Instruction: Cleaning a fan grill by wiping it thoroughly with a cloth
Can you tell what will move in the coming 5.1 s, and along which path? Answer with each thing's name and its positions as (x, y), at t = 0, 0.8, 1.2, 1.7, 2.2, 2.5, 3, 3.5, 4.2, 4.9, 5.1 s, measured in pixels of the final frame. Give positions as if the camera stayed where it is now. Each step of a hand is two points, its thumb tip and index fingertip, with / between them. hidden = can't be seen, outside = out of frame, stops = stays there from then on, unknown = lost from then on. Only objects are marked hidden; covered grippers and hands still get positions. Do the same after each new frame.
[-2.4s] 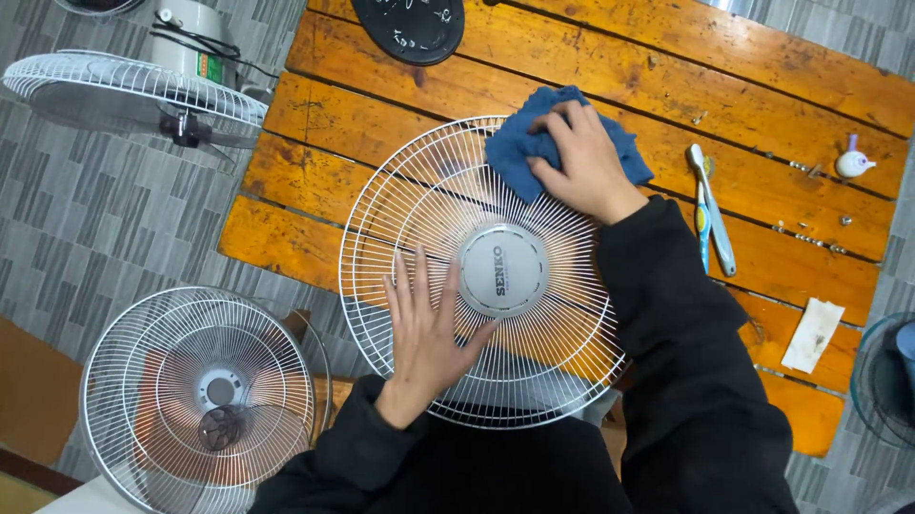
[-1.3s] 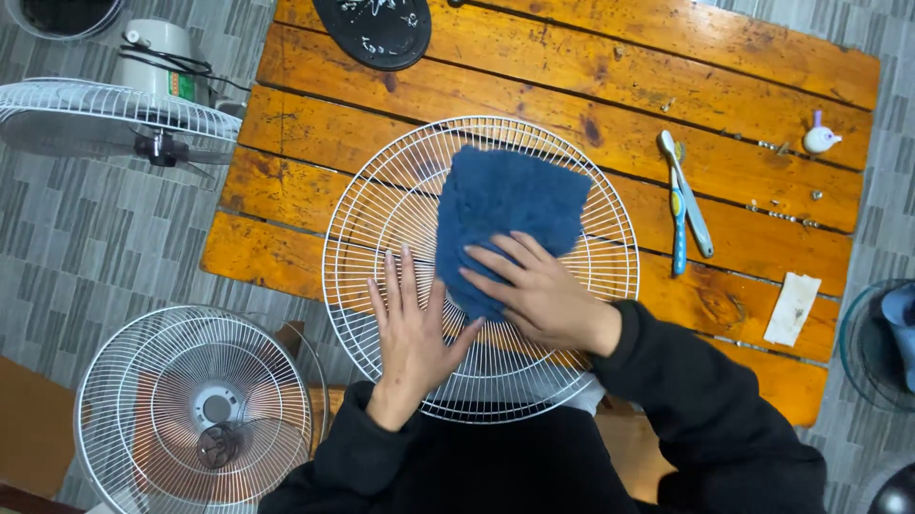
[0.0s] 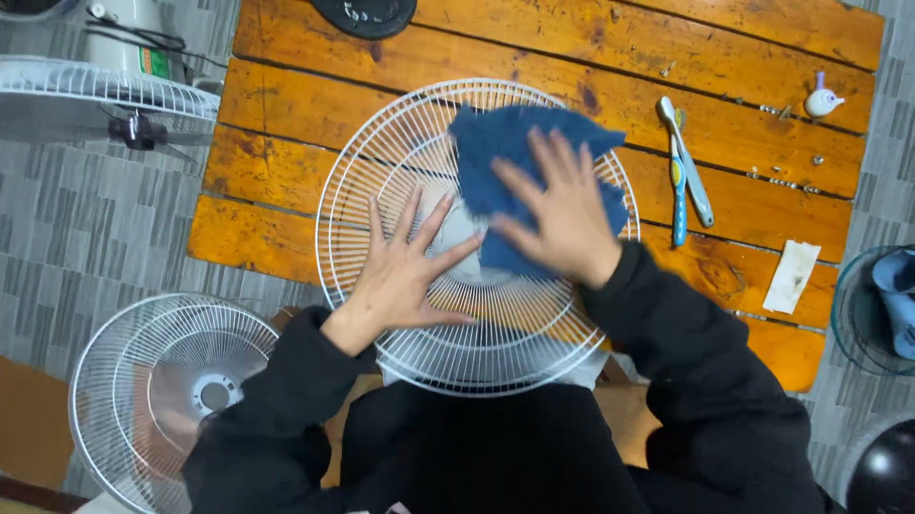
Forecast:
white wire fan grill with gray SENKO center cap: (478, 236) (498, 215) (501, 215) (502, 184) (506, 172) (502, 176) (498, 180) (510, 186) (509, 185) (509, 174) (507, 171)
blue cleaning cloth: (532, 178) (570, 108) (525, 159) (532, 78) (561, 58) (548, 117) (582, 63) (589, 69) (567, 100) (522, 174) (573, 83)
left hand: (474, 329)/(482, 242) (507, 296)/(499, 208) (513, 293)/(486, 218) (570, 228)/(538, 183) (555, 246)/(559, 224) (525, 238)/(492, 180) (523, 244)/(489, 182) (531, 257)/(497, 198) (527, 276)/(495, 213) (535, 309)/(493, 234) (533, 304)/(493, 229)
right hand: (494, 220)/(499, 157) (549, 138)/(558, 84) (499, 213)/(497, 158) (490, 79)/(535, 46) (523, 63)/(559, 21) (525, 167)/(511, 121) (548, 88)/(558, 52) (564, 108)/(578, 69) (541, 147)/(559, 93) (508, 228)/(529, 163) (542, 122)/(581, 71)

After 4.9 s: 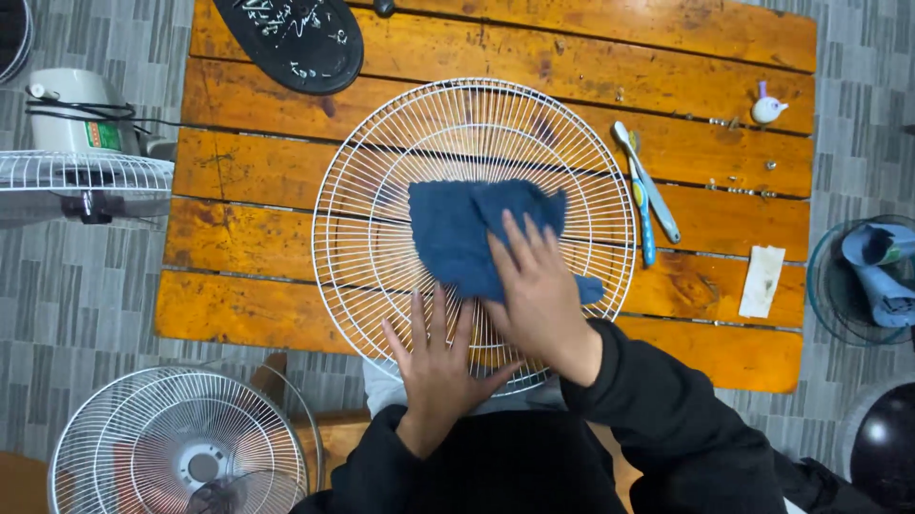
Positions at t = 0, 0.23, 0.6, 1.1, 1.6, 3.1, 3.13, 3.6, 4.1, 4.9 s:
blue cleaning cloth: (489, 237) (525, 139) (534, 138) (535, 117) (532, 115) (514, 204) (508, 208) (542, 189) (552, 148) (508, 145)
left hand: (523, 366)/(470, 298) (520, 361)/(468, 294) (521, 361)/(469, 295) (527, 356)/(474, 293) (526, 358)/(472, 293) (516, 351)/(475, 291) (517, 352)/(475, 291) (520, 351)/(469, 290) (504, 340)/(477, 273) (517, 326)/(491, 252)
right hand: (484, 290)/(494, 226) (501, 180)/(532, 127) (500, 165)/(533, 117) (503, 101)/(545, 79) (502, 102)/(554, 59) (494, 253)/(503, 174) (496, 250)/(502, 171) (506, 209)/(514, 168) (552, 164)/(557, 137) (516, 186)/(505, 151)

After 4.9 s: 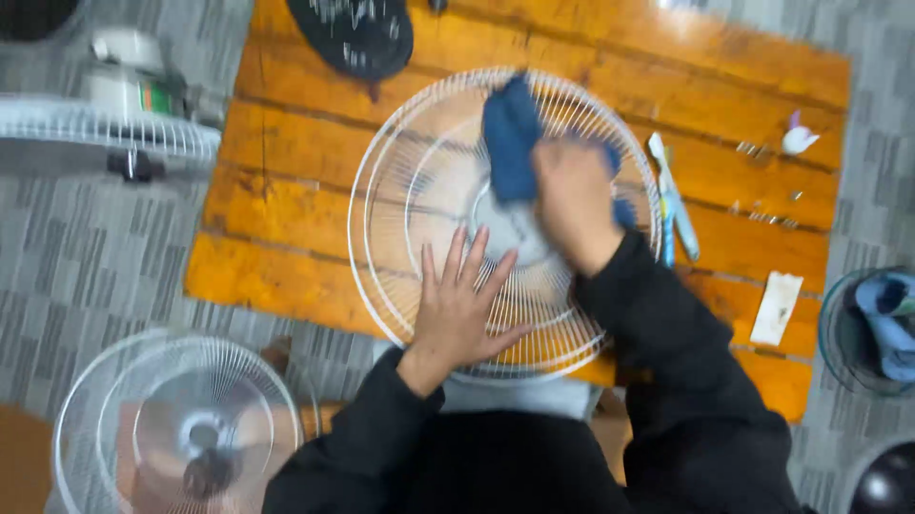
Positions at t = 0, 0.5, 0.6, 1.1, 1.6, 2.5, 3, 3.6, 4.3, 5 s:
blue cleaning cloth: (540, 151) (515, 164) (491, 183) (493, 159) (502, 76) (503, 81) (561, 185) (565, 89) (584, 105) (530, 208)
right hand: (543, 192)/(538, 156) (505, 186)/(503, 154) (497, 190)/(491, 162) (484, 166)/(483, 131) (473, 88)/(480, 44) (489, 93)/(496, 46) (544, 200)/(548, 159) (585, 124)/(594, 87) (590, 144)/(603, 111) (565, 242)/(564, 223)

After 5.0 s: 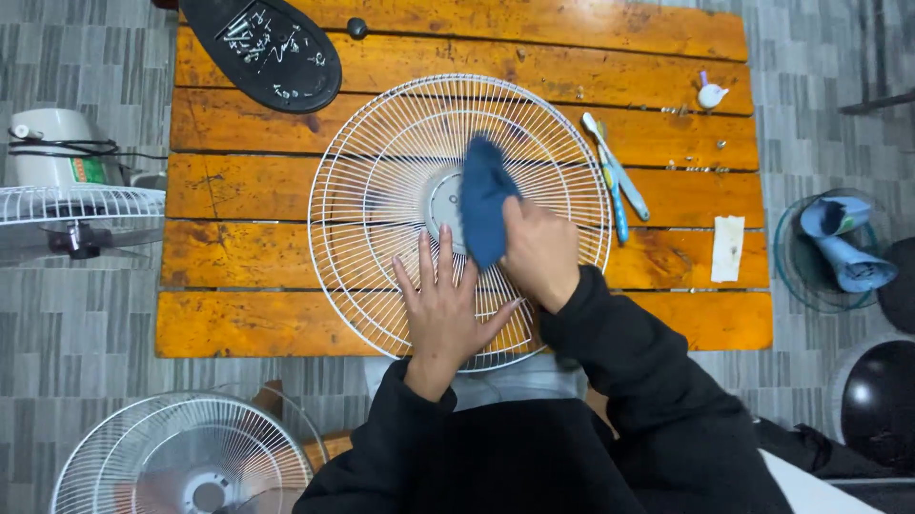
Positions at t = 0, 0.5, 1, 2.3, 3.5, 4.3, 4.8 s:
white wire fan grill with gray SENKO center cap: (465, 210) (461, 237) (431, 230) (451, 260) stops
blue cleaning cloth: (489, 200) (557, 133) (494, 97) (456, 114) (476, 154) (497, 108) (462, 189)
left hand: (516, 300)/(478, 248) (528, 326)/(479, 271) (476, 361)/(469, 284) (521, 341)/(488, 269) (522, 339)/(490, 268) (524, 333)/(486, 263) (524, 331)/(488, 268)
right hand: (528, 224)/(523, 207) (579, 158)/(580, 140) (513, 108)/(516, 91) (482, 139)/(466, 102) (494, 172)/(495, 152) (518, 128)/(522, 119) (492, 219)/(489, 197)

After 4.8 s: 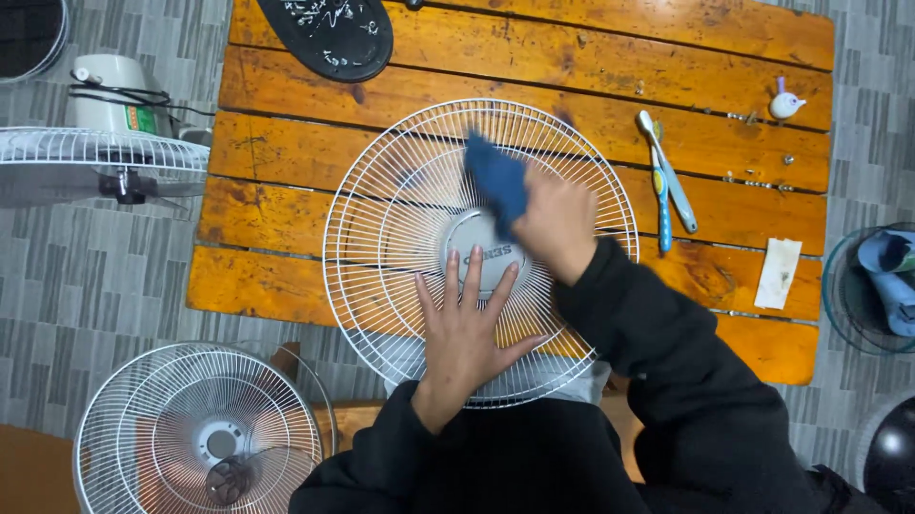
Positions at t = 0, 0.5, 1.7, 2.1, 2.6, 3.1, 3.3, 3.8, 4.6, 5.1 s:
blue cleaning cloth: (497, 181) (487, 214) (502, 189) (575, 127) (583, 128) (539, 175) (559, 159) (576, 127) (566, 136) (562, 140)
left hand: (541, 338)/(514, 269) (543, 336)/(513, 268) (538, 335)/(507, 268) (534, 335)/(508, 265) (530, 328)/(500, 259) (529, 328)/(502, 260) (528, 327)/(502, 259) (526, 326)/(500, 258) (524, 323)/(497, 257) (527, 319)/(502, 254)
right hand: (524, 216)/(525, 193) (512, 225)/(524, 210) (525, 222)/(532, 194) (582, 145)/(594, 139) (583, 141)/(600, 126) (537, 188)/(559, 166) (561, 187)/(580, 167) (575, 137)/(586, 131) (572, 156)/(585, 145) (569, 159)/(582, 140)

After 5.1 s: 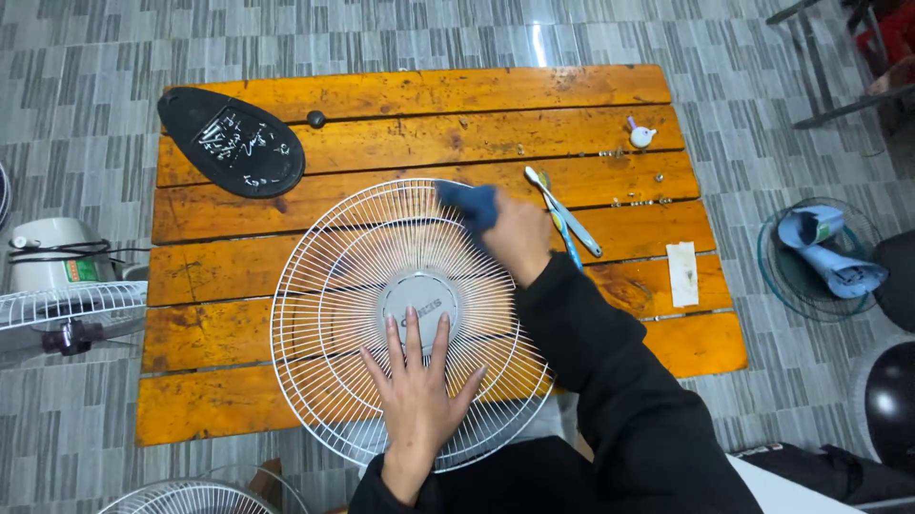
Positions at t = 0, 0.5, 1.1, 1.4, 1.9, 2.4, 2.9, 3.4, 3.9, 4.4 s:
white wire fan grill with gray SENKO center cap: (417, 316) (418, 313) (417, 314) (418, 313) (418, 307) (419, 312) (413, 312) (409, 292) (410, 289) (402, 279)
blue cleaning cloth: (472, 207) (432, 268) (450, 281) (512, 234) (534, 317) (450, 303) (557, 313) (507, 248) (543, 339) (480, 291)
right hand: (482, 221)/(488, 204) (439, 281)/(458, 262) (455, 294)/(465, 277) (516, 255)/(529, 243) (537, 335)/(538, 310) (457, 326)/(472, 300) (552, 338)/(567, 314) (494, 271)/(491, 241) (519, 367)/(524, 355) (466, 332)/(465, 307)

